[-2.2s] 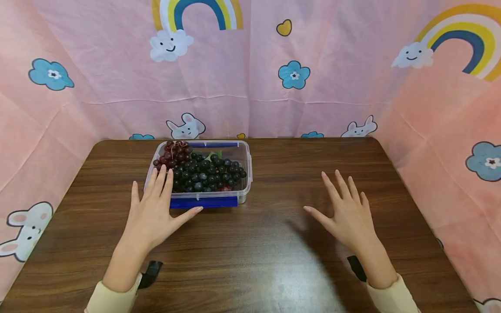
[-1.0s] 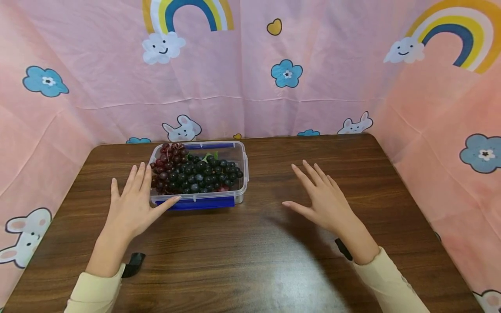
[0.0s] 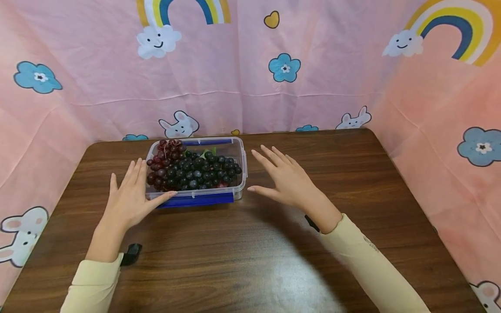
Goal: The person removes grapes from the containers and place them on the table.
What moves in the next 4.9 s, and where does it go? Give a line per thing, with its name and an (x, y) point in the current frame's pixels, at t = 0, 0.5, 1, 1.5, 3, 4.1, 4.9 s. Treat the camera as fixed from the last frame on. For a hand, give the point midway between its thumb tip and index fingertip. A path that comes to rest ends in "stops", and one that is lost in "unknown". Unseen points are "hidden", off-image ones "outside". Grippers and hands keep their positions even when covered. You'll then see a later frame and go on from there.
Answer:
right hand: (243, 169) (227, 165) (211, 166) (196, 169) (185, 178) (184, 175) (187, 165)

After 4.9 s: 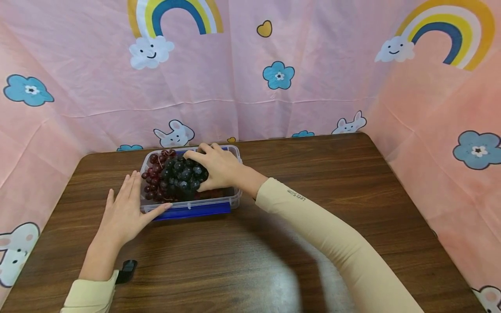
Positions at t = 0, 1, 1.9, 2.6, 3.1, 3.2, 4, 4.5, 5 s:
large bunch of black grapes: (189, 176) (188, 164) (187, 146) (195, 138) (207, 132) (209, 132) (229, 128) (243, 125) (255, 123)
right hand: (182, 174) (179, 162) (178, 141) (186, 132) (197, 129) (199, 128) (219, 124) (232, 121) (244, 120)

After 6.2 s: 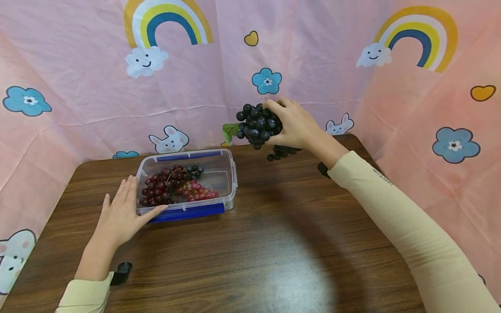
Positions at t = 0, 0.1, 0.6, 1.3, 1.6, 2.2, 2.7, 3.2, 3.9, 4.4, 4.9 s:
large bunch of black grapes: (265, 129) (266, 129) (271, 141) (272, 154) (271, 159) (273, 171) (270, 175) (264, 175) (264, 174) (267, 177) (264, 181)
right hand: (255, 125) (256, 126) (259, 135) (259, 148) (259, 153) (262, 163) (259, 171) (257, 174) (258, 173) (264, 176) (268, 182)

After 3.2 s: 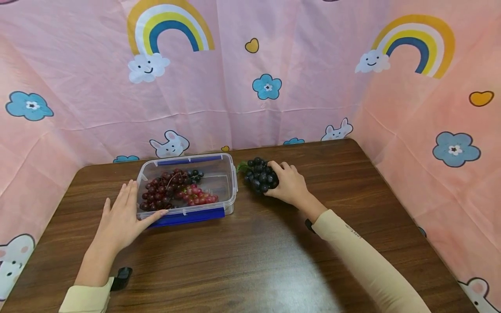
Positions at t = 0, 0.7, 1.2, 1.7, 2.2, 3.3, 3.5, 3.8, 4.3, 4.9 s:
right hand: (257, 178) (258, 177) (264, 180) (268, 186) (273, 189) (252, 188) (245, 185) (232, 179) (213, 175) (196, 177)

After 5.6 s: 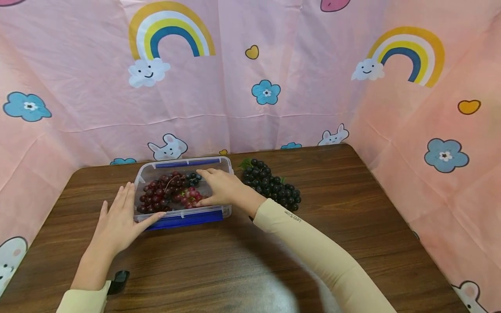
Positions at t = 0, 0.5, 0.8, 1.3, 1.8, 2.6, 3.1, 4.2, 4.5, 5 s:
small bunch of pink-red grapes: (191, 197) (191, 197) (191, 197) (191, 197) (191, 196) (193, 192) (198, 189) (201, 177) (202, 177) (206, 179)
right hand: (189, 187) (188, 188) (188, 191) (186, 197) (185, 196) (191, 187) (196, 186) (199, 176) (200, 176) (204, 177)

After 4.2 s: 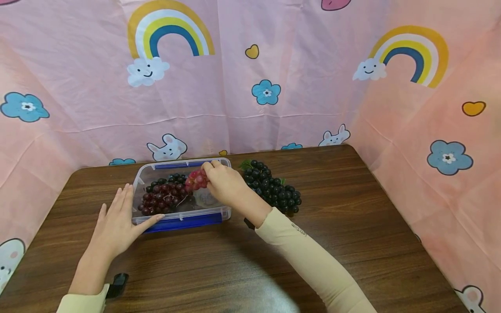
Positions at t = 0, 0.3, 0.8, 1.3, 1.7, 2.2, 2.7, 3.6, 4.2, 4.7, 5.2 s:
small bunch of pink-red grapes: (199, 180) (200, 180) (204, 181) (218, 180) (231, 180) (244, 180) (261, 180) (290, 171) (307, 163) stops
right hand: (198, 177) (199, 177) (203, 178) (218, 178) (231, 178) (243, 179) (261, 180) (291, 171) (308, 165) stops

